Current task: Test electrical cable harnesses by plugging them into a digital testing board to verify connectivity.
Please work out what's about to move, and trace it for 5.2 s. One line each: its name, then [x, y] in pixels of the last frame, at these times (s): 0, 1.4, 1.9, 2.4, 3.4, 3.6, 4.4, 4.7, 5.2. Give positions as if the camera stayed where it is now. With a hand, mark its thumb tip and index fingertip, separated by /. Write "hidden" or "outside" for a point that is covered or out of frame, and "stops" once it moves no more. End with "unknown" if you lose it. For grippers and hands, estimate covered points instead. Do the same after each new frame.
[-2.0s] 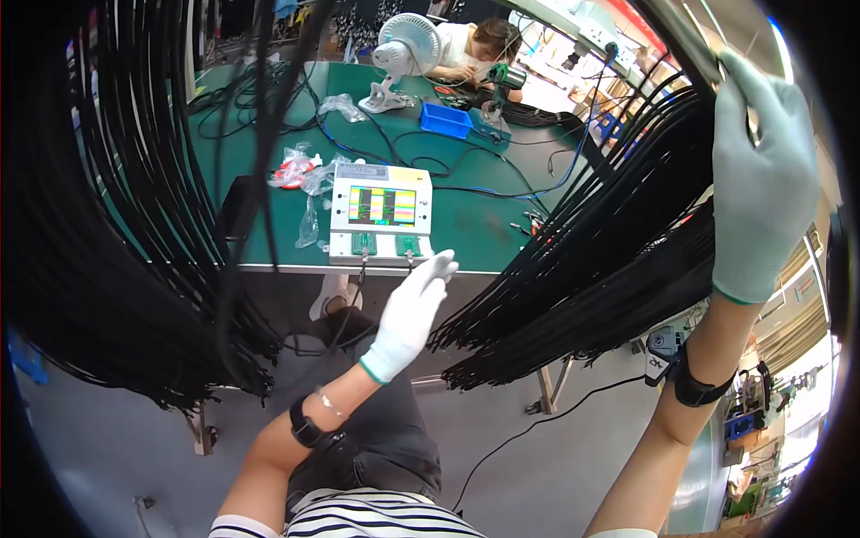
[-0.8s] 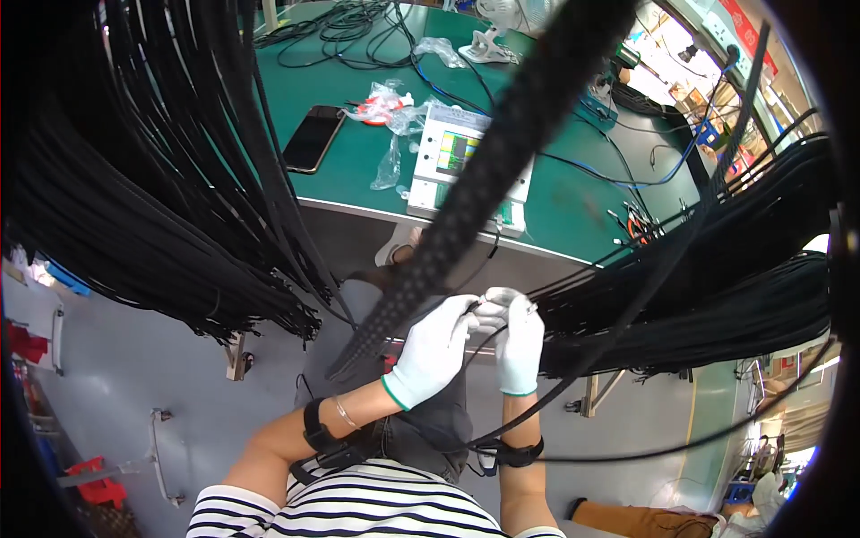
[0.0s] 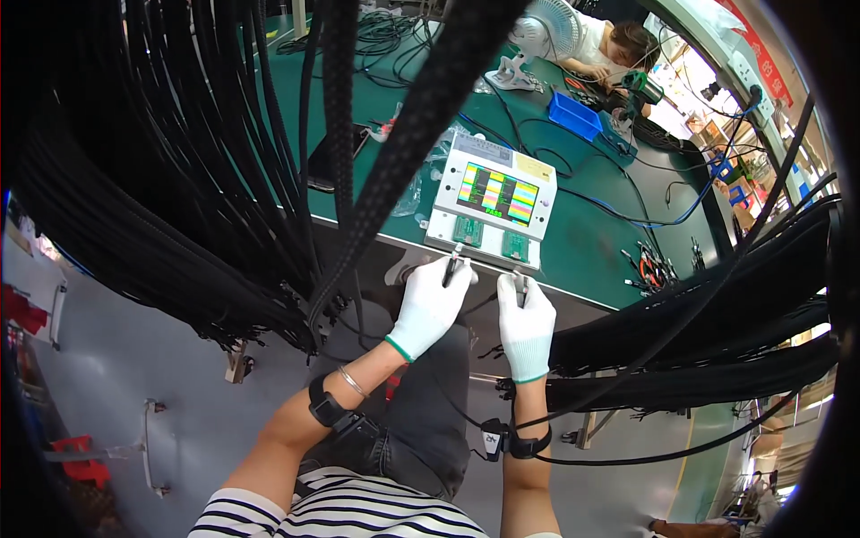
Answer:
black braided cable: [477, 307] [372, 208] hidden hidden hidden hidden hidden hidden hidden
black braided cable: [632, 370] [618, 378] [509, 331] [509, 331] [509, 331] [509, 331] [485, 330] [473, 312] [400, 204]
black braided cable: hidden hidden hidden [671, 262] [575, 276] [585, 278] [610, 323] [590, 310] [599, 340]
left hand: [466, 266]/[467, 274] [439, 283]/[444, 294] [372, 285]/[385, 256] [477, 329]/[490, 343] [480, 384]/[498, 357] [458, 341]/[484, 308] [476, 263]/[477, 280] [463, 270]/[463, 282] [462, 258]/[474, 281]
right hand: [513, 280]/[505, 286] [514, 263]/[514, 270] [777, 306]/[812, 290] unknown

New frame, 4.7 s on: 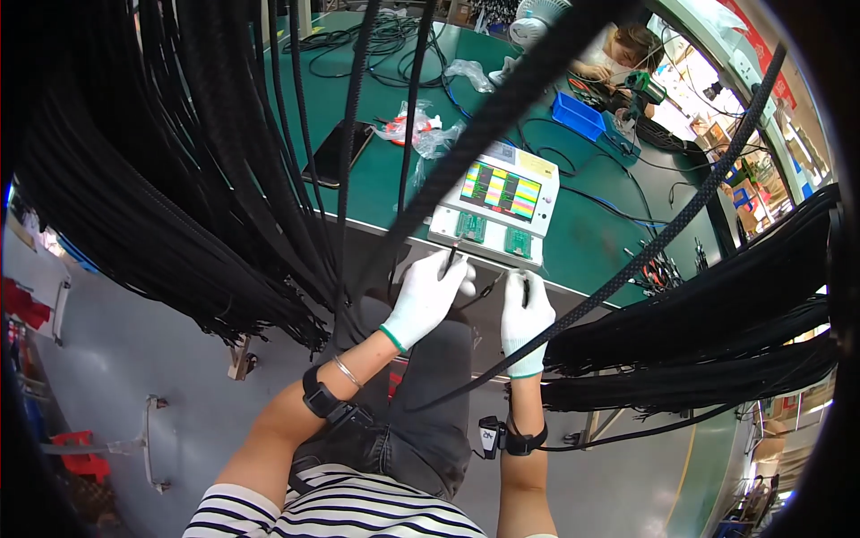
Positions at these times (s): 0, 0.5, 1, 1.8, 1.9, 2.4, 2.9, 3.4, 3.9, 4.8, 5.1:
black braided cable: [473, 303] [402, 196] [403, 196] [393, 152] [389, 152] [394, 180] hidden hidden hidden hidden hidden
black braided cable: [591, 304] [600, 334] [598, 336] [590, 334] [591, 335] [586, 337] [519, 299] [519, 299] [519, 299] [519, 299] [481, 302]
black braided cable: hidden hidden hidden hidden hidden hidden hidden hidden [640, 218] [627, 351] [637, 359]
left hand: [465, 264]/[464, 276] [464, 252]/[475, 275] [462, 245]/[478, 274] [437, 266]/[450, 283] [439, 275]/[448, 292] [453, 353]/[450, 354] [399, 263]/[415, 241] [468, 294]/[495, 309] [469, 347]/[481, 364] [468, 288]/[468, 281] [467, 246]/[475, 259]
right hand: [515, 276]/[515, 279] [516, 279]/[502, 278] [509, 280]/[498, 277] [524, 266]/[509, 268] [525, 265]/[510, 268] [522, 263]/[507, 263] [721, 303]/[756, 282] unknown

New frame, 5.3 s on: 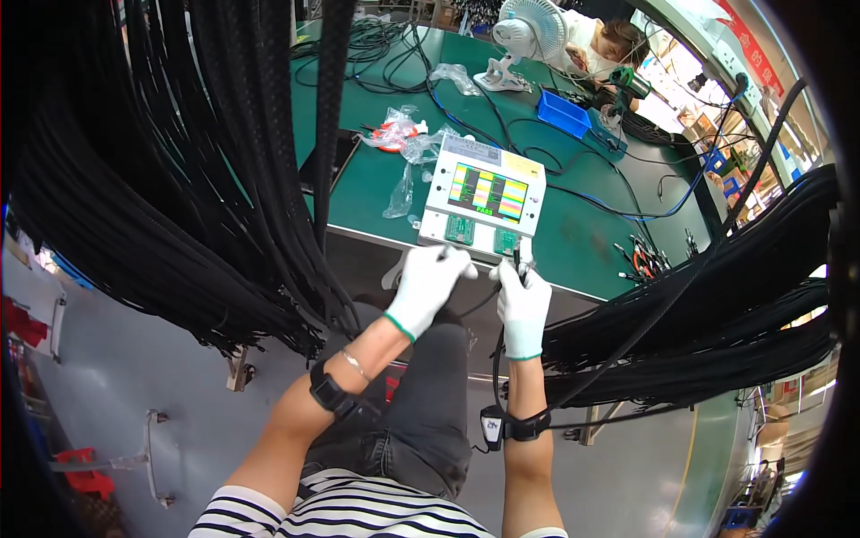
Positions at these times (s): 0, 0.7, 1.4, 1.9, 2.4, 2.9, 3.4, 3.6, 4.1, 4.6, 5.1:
black braided cable: [477, 305] [353, 208] hidden hidden hidden hidden hidden hidden hidden hidden hidden
black braided cable: [632, 344] [644, 376] [643, 376] [628, 348] [629, 360] [600, 356] [500, 318] [500, 318] [500, 318] [461, 320] [369, 254]
black braided cable: hidden hidden hidden hidden hidden hidden [812, 168] [800, 170] [645, 235] [633, 203] [468, 344]
left hand: [467, 260]/[469, 270] [454, 254]/[472, 263] [454, 245]/[467, 251] [447, 248]/[465, 257] [445, 306]/[455, 317] [490, 409]/[495, 397] [404, 238]/[441, 240] [482, 288]/[508, 299] [437, 261]/[451, 267] [460, 256]/[472, 278] [468, 331]/[472, 345]
right hand: [505, 266]/[495, 274] [516, 283]/[498, 280] [516, 273]/[488, 273] [507, 268]/[499, 264] [508, 266]/[510, 263] [514, 259]/[516, 264] unknown

